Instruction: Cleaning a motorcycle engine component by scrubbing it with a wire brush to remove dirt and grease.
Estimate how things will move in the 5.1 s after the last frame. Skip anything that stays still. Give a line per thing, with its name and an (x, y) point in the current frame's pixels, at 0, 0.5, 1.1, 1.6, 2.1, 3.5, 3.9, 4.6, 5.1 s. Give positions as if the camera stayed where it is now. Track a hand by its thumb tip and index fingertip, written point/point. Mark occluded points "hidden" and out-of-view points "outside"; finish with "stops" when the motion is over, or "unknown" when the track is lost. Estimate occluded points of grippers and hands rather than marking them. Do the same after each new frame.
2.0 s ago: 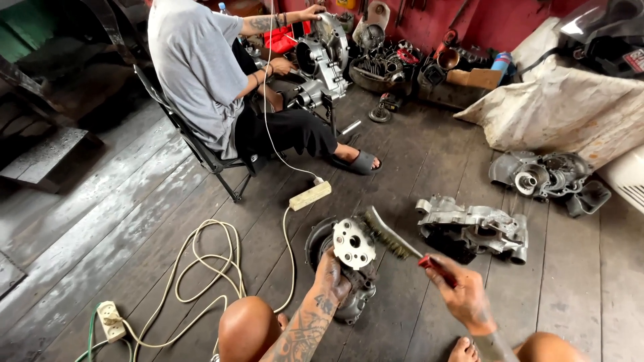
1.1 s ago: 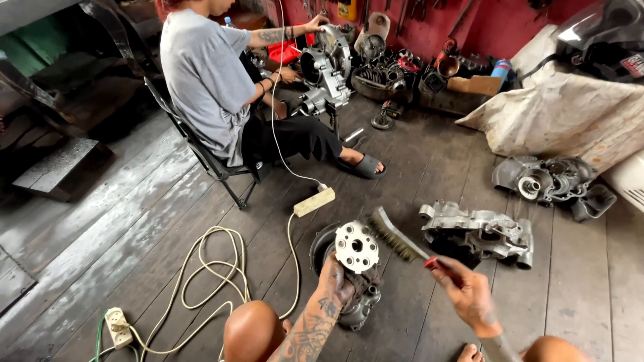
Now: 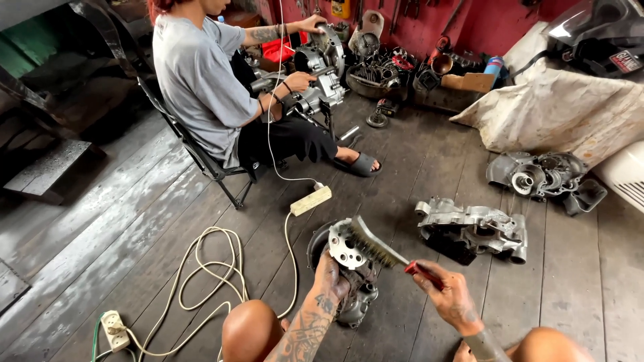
red-handled wire brush: (392, 252) (392, 255) (388, 264) (391, 255) (394, 249) (401, 256) (400, 257) (397, 253) (402, 251)

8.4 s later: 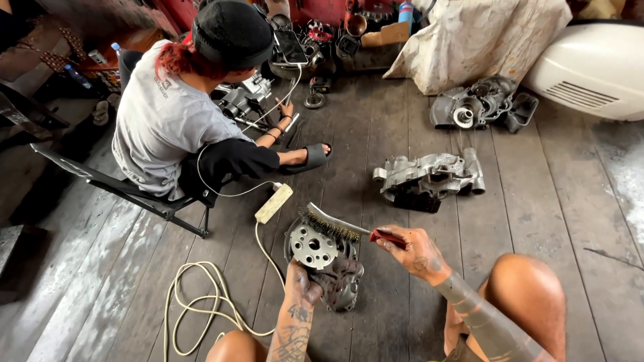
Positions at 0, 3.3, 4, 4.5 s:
round metal flywheel with holes: (313, 245) (329, 262) (289, 264) (262, 267)
red-handled wire brush: (356, 229) (419, 252) (378, 267) (341, 236)
left hand: (306, 247)/(320, 239) (321, 305)/(328, 276) (285, 273)/(298, 262) (263, 269)/(277, 266)
right hand: (377, 244)/(375, 234) (449, 266)/(442, 257) (412, 285)/(403, 264) (379, 250)/(368, 235)

